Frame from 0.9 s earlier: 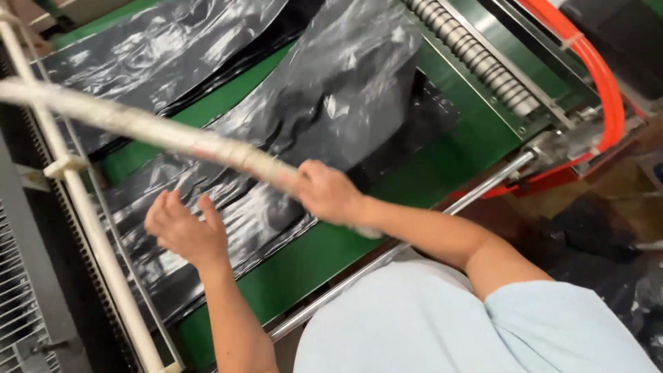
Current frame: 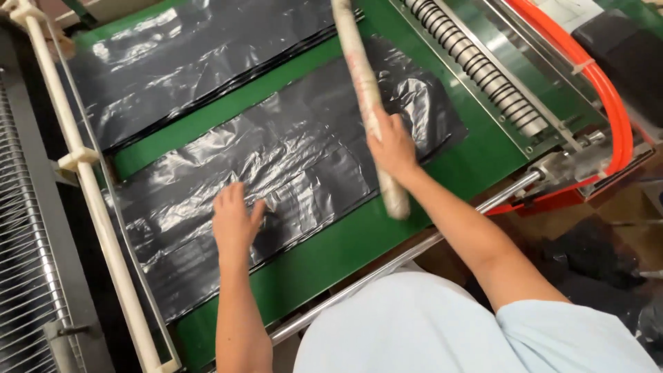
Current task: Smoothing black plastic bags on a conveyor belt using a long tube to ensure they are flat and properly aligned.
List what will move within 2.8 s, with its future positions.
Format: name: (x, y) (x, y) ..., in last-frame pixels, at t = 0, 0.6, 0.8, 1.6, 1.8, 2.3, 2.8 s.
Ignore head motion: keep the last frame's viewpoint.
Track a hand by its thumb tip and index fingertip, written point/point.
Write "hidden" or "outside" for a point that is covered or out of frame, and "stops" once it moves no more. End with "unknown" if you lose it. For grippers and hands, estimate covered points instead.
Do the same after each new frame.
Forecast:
long whitish wrapped tube: (358, 64) (155, 182) (242, 112) (329, 78) (254, 107) (149, 178) (346, 60)
left hand: (261, 202)/(241, 185) (179, 209)/(152, 198) (235, 197)/(210, 187) (308, 218)/(309, 218) (314, 222)/(309, 223) (336, 254)/(322, 250) (298, 223)/(283, 194)
right hand: (371, 136)/(374, 107) (265, 235)/(251, 213) (307, 172)/(311, 164) (348, 135)/(346, 107) (304, 175)/(296, 146) (257, 224)/(243, 204) (375, 127)/(372, 105)

